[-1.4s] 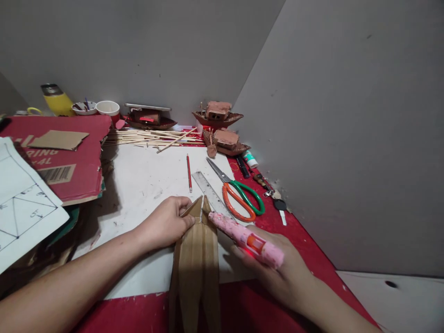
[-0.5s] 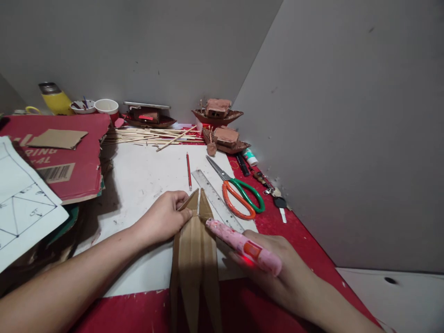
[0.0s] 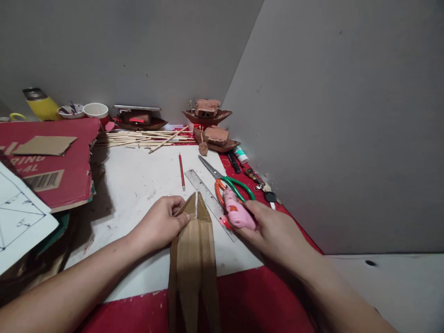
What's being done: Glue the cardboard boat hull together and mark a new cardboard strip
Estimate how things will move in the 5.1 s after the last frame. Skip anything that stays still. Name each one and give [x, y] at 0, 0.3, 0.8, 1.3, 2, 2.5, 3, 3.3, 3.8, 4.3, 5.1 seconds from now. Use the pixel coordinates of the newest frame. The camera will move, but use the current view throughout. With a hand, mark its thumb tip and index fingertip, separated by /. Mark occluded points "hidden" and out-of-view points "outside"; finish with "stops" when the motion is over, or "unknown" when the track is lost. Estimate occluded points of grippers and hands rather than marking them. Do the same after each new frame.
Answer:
cardboard boat hull: [194, 262] [196, 262] [209, 269] [209, 287] [196, 276] [196, 274] [199, 275] [199, 273] [199, 269] stops
pink hot glue gun: [236, 212] [232, 213] [231, 204] stops
left hand: [195, 217]/[195, 220] [199, 220]/[197, 223] [219, 227]/[213, 221] [220, 230]/[217, 239] [203, 200]/[194, 166] [177, 208]/[174, 185] [160, 288]/[176, 255] [197, 225]/[187, 238] [196, 224]/[186, 240] [200, 225]/[201, 225] [204, 219]/[196, 238]
right hand: [233, 219]/[241, 218] [242, 220]/[238, 215] [220, 237]/[220, 243] [218, 237]/[225, 247] [217, 229]/[213, 235] [216, 228]/[214, 236] [219, 229]/[217, 238] [218, 230]/[213, 235] stops

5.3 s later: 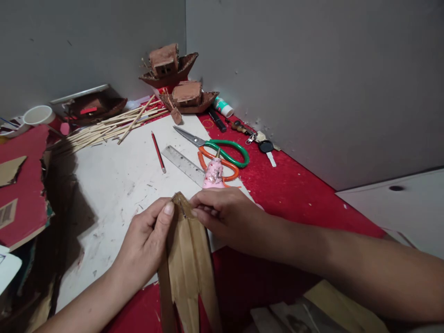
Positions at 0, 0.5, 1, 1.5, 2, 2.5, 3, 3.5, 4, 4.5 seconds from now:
cardboard boat hull: [186, 262] [187, 263] [189, 265] [192, 266] [193, 258] [202, 266] [200, 269] [203, 269] [208, 273] [209, 275]
left hand: [177, 207]/[173, 230] [177, 204]/[170, 229] [177, 205]/[182, 225] [182, 203]/[193, 206] [181, 199]/[196, 205] [183, 194]/[196, 197] [180, 196]/[190, 196] [172, 197]/[192, 194] [178, 197]/[183, 212] [180, 196]/[178, 219]
right hand: [198, 211]/[195, 219] [198, 211]/[198, 222] [194, 212]/[201, 222] [192, 210]/[197, 221] [194, 210]/[196, 220] [195, 207]/[195, 218] [191, 208]/[194, 217] [188, 223]/[189, 216] [194, 203]/[189, 211] [195, 203]/[194, 217]

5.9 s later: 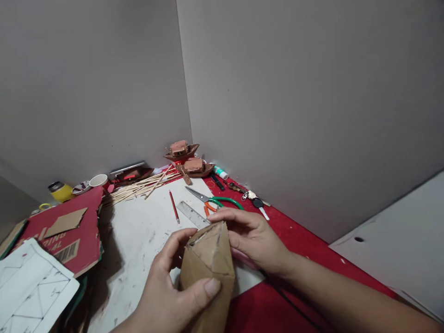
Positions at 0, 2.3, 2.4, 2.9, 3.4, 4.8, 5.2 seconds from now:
cardboard boat hull: [207, 282] outside outside outside [212, 320] [211, 315] [209, 314]
left hand: [215, 276]/[199, 236] [215, 249]/[218, 261] [221, 247]/[224, 266] [191, 243]/[195, 250] [198, 259]/[197, 264] [199, 260]/[200, 258] [200, 260]/[202, 257]
right hand: [218, 233]/[209, 220] [235, 259]/[209, 241] [227, 256]/[215, 250] [208, 246]/[221, 256] [207, 263]/[209, 265] [208, 256]/[204, 262] [207, 254]/[205, 264]

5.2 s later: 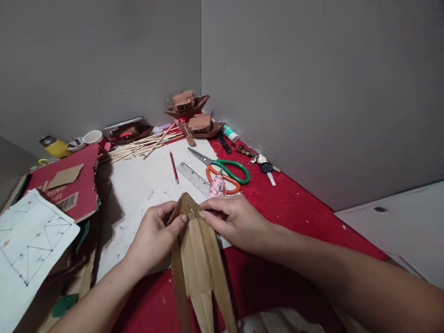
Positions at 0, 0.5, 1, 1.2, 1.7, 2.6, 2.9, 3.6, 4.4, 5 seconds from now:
cardboard boat hull: [198, 259] [198, 259] [200, 262] [201, 263] [200, 263] [207, 269] [206, 272] [201, 254] [202, 257] [194, 242]
left hand: [193, 216]/[196, 214] [193, 211]/[196, 214] [190, 210]/[190, 219] [192, 210]/[190, 221] [194, 209]/[200, 207] [194, 210]/[202, 217] [195, 208]/[204, 214] [188, 213]/[195, 214] [190, 217]/[196, 224] [173, 204]/[178, 202]
right hand: [202, 212]/[198, 219] [200, 209]/[193, 215] [199, 209]/[190, 209] [199, 209]/[191, 213] [199, 210]/[193, 204] [202, 204]/[195, 213] [198, 205]/[192, 211] [196, 213]/[192, 216] [197, 215]/[196, 225] [193, 215]/[188, 206]

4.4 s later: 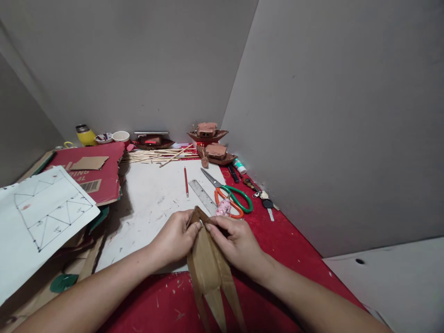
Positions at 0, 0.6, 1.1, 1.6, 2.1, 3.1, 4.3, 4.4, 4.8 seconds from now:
cardboard boat hull: [208, 264] [203, 249] [193, 225] [190, 229] [209, 255] [215, 266] [218, 265] [216, 258] [205, 248]
left hand: [203, 224]/[208, 232] [191, 209]/[194, 209] [175, 190]/[178, 187] [170, 179]/[178, 183] [197, 219]/[200, 217] [202, 223]/[206, 223] [205, 223]/[208, 216] [206, 222]/[209, 212] [203, 216]/[205, 224]
right hand: [208, 225]/[205, 234] [207, 223]/[201, 216] [208, 232]/[202, 219] [206, 234]/[199, 222] [204, 222]/[197, 222] [212, 227]/[204, 227] [210, 222]/[211, 230] [212, 216]/[211, 223] [214, 215]/[211, 221]

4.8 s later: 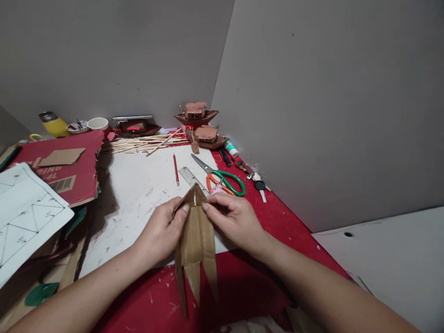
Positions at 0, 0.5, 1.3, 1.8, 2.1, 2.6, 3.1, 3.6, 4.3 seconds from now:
cardboard boat hull: [196, 240] [196, 245] [202, 249] [201, 253] [200, 254] [202, 257] [200, 258] [185, 244] [182, 246]
pink hot glue gun: [218, 191] [218, 191] [218, 191] [218, 191] [218, 191] [218, 191] [218, 191] [217, 208] [221, 242]
left hand: [192, 207]/[195, 215] [195, 206]/[197, 218] [195, 203]/[200, 198] [192, 199]/[197, 213] [191, 195]/[200, 198] [189, 196]/[197, 196] [187, 198]/[197, 199] [170, 184]/[179, 187] [169, 185]/[179, 191]
right hand: [204, 204]/[201, 211] [202, 206]/[205, 219] [203, 206]/[205, 220] [201, 208]/[206, 223] [199, 211]/[204, 226] [197, 213]/[203, 227] [208, 216]/[211, 224] [225, 221]/[224, 207] [212, 253]/[226, 254]

